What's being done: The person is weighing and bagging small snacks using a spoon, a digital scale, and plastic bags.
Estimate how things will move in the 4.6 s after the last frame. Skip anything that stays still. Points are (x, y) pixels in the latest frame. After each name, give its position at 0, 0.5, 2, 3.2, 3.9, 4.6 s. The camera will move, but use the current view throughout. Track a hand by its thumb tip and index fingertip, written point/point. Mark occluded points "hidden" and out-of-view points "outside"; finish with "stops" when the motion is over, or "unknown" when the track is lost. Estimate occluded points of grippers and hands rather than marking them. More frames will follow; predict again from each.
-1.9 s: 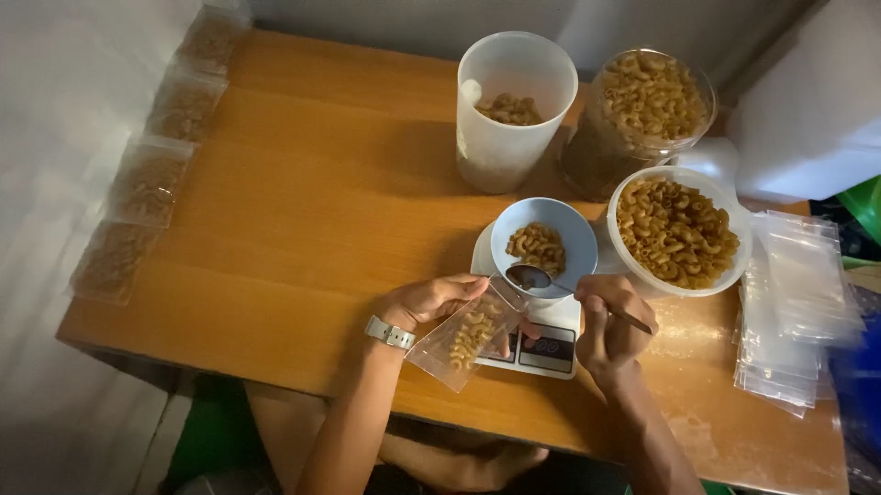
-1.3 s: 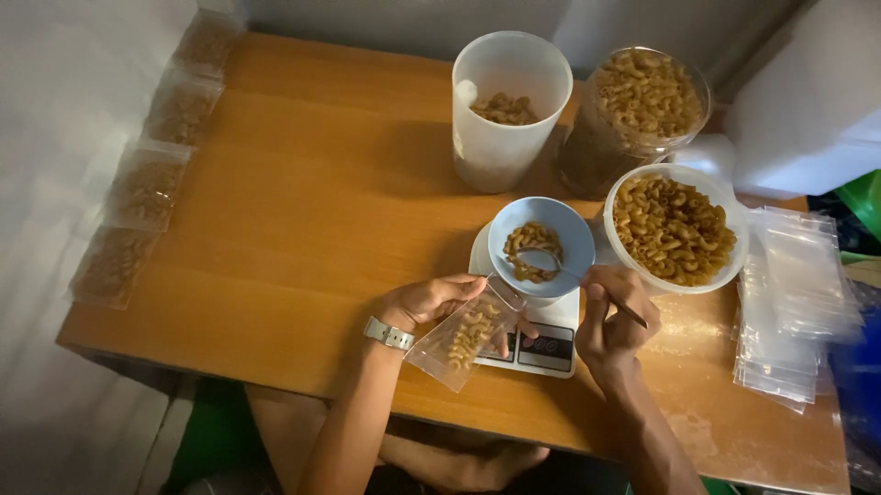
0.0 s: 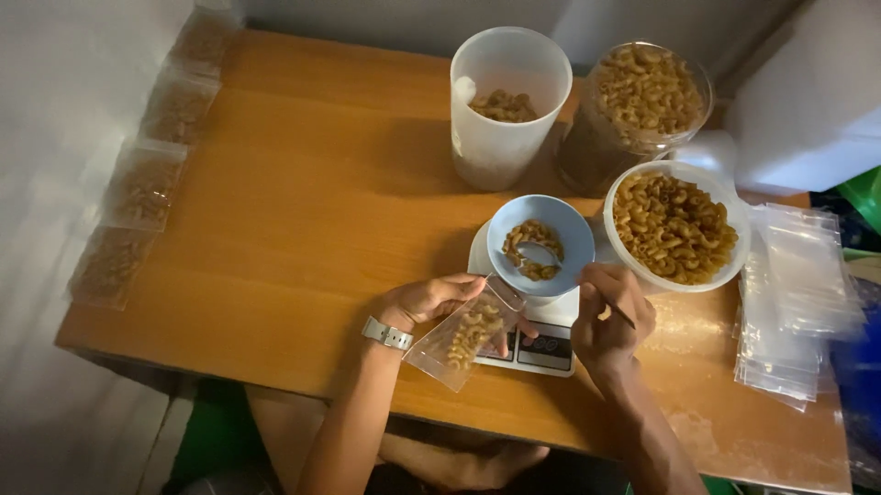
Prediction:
left hand: (494, 294)/(519, 296) (483, 282)/(510, 287) (496, 283)/(531, 307) (493, 278)/(529, 322) (491, 280)/(529, 316) (488, 289)/(513, 287)
right hand: (592, 282)/(579, 279) (602, 295)/(578, 306) (596, 279)/(581, 284) (607, 282)/(589, 286) (600, 278)/(583, 286) (595, 276)/(583, 280)

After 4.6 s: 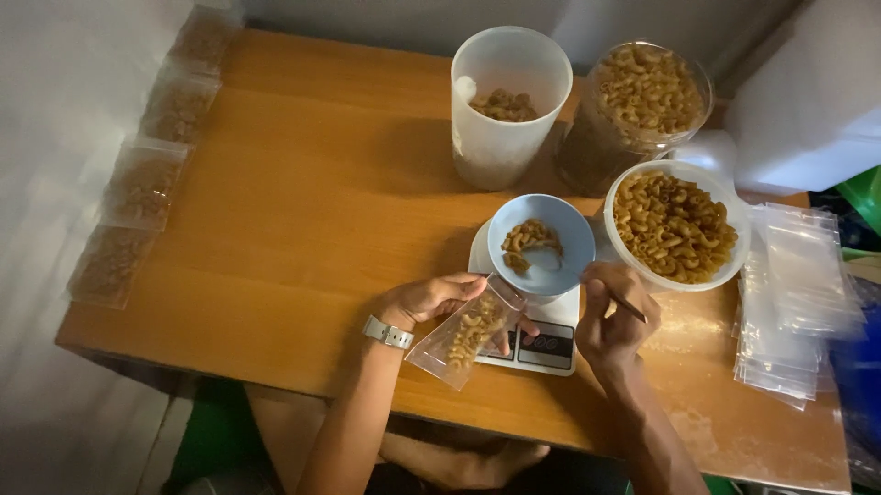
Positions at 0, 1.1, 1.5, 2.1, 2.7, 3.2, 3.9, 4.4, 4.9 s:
metal spoon: (577, 276) (571, 276) (576, 295) (567, 276) (582, 276) (580, 300) (573, 291) (586, 272) (579, 293)
left hand: (490, 289)/(515, 287) (499, 278)/(534, 314) (490, 287)/(515, 292) (486, 287)/(504, 286) (506, 291)/(535, 301) (489, 286)/(512, 293) (499, 288)/(523, 297) (505, 290)/(533, 302) (490, 290)/(513, 291)
right hand: (598, 277)/(585, 280) (593, 273)/(578, 282) (617, 302)/(594, 301) (592, 272)/(576, 276) (606, 279)/(591, 283) (620, 313)/(597, 312) (597, 285)/(579, 289) (614, 280)/(600, 283) (615, 292)/(595, 302)

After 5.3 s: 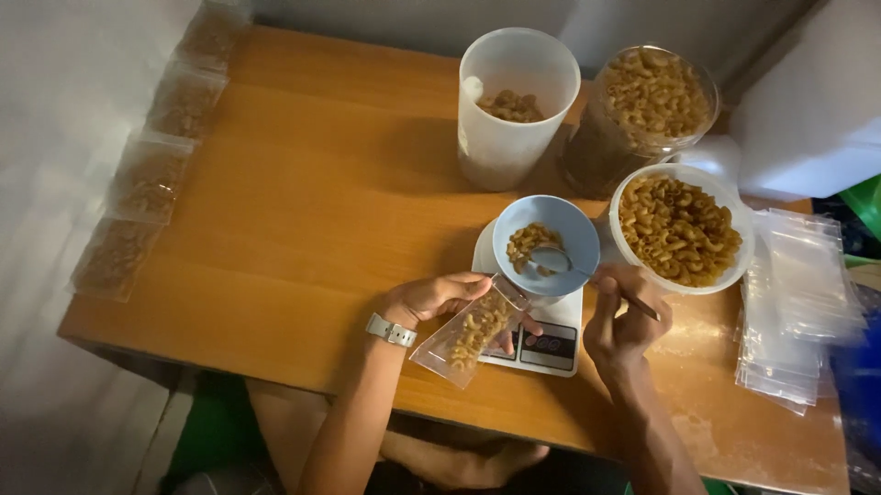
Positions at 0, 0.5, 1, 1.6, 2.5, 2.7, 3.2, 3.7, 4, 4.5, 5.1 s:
metal spoon: (588, 276) (590, 296) (595, 281) (593, 276) (581, 280) (585, 277) (582, 293) (589, 280) (580, 278) (594, 283) (578, 294)
small clear zip bag with snacks: (472, 331) (472, 333) (445, 325) (471, 327) stops
left hand: (501, 291)/(527, 294) (493, 287)/(515, 288) (415, 298)/(488, 311) (492, 283)/(527, 314) (499, 284)/(529, 316) (498, 284)/(530, 319) (503, 297)/(529, 294) (499, 285)/(531, 312) (500, 285)/(529, 310) (493, 292)/(516, 283) (505, 286)/(532, 305)
right hand: (609, 275)/(596, 282) (635, 302)/(609, 301) (621, 288)/(606, 289) (615, 271)/(600, 287) (602, 275)/(589, 290) (608, 275)/(595, 288) (608, 288)/(589, 295) (605, 285)/(593, 283) (602, 276)/(589, 282) (635, 300)/(606, 299) (601, 297)/(585, 293)

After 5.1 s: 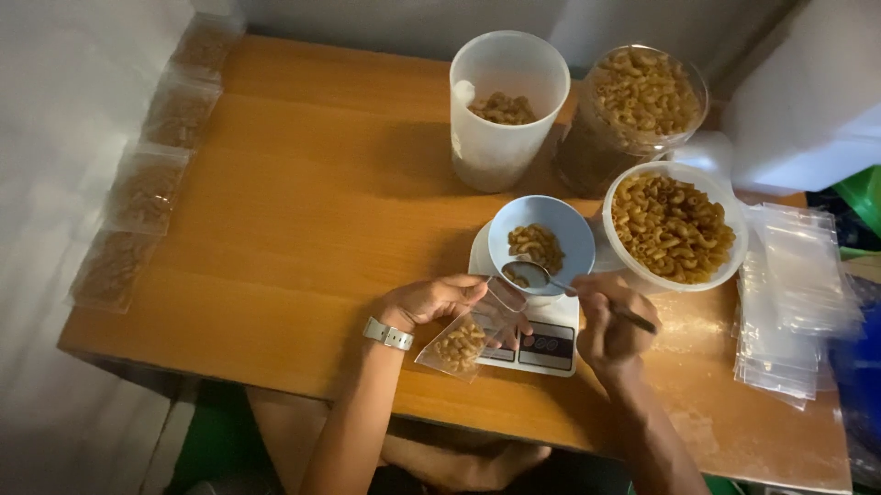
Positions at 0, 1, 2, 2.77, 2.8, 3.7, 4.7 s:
metal spoon: (570, 290) (579, 295) (586, 278) stops
left hand: (497, 284)/(526, 302) (484, 287)/(508, 288) (476, 293)/(498, 289) (497, 283)/(528, 307) stops
right hand: (592, 293)/(577, 289) (611, 305)/(586, 304) (616, 303)/(601, 289) (600, 282)/(586, 284) (599, 282)/(585, 284) (598, 279)/(586, 282) (606, 275)/(587, 282)

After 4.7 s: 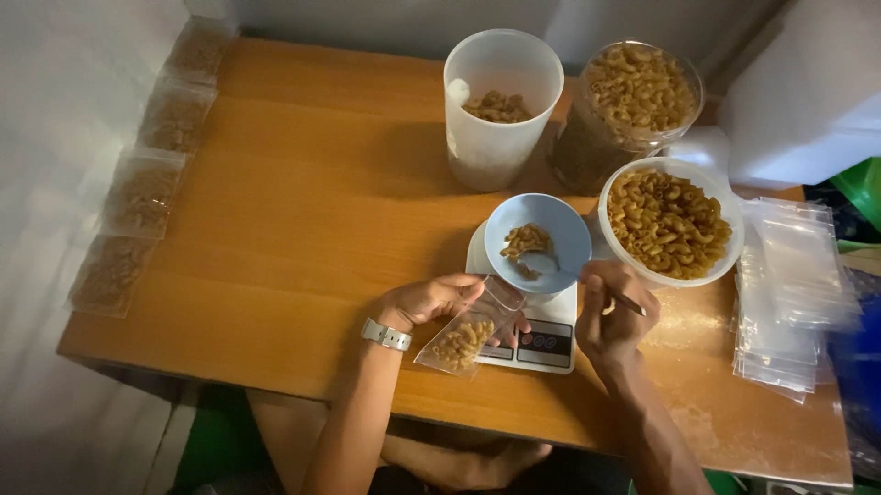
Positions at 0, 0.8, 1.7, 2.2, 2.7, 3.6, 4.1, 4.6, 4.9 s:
right hand: (599, 271)/(581, 279) (600, 277)/(587, 281) (599, 274)/(586, 280) (604, 271)/(591, 279) (594, 268)/(585, 277) (610, 272)/(593, 282) (591, 271)/(579, 283) (592, 276)/(578, 287) (627, 297)/(602, 288)

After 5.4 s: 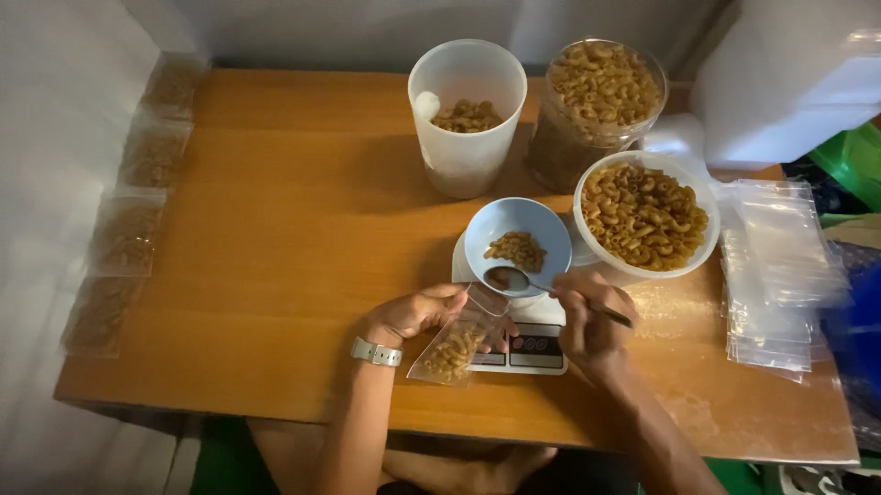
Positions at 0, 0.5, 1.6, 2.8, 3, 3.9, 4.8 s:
metal spoon: (551, 292) (542, 264) (560, 285) (573, 277) (566, 263) (563, 273) (553, 275)
left hand: (471, 290)/(508, 310) (477, 291)/(515, 313) (473, 293)/(513, 311) (474, 291)/(513, 310) (477, 293)/(515, 312) (475, 294)/(514, 313) (468, 300)/(488, 296)
right hand: (564, 285)/(554, 293) (551, 266)/(544, 270) (581, 271)/(562, 279) (587, 285)/(578, 279) (576, 265)/(570, 273) (585, 276)/(571, 281) (563, 271)/(552, 281)

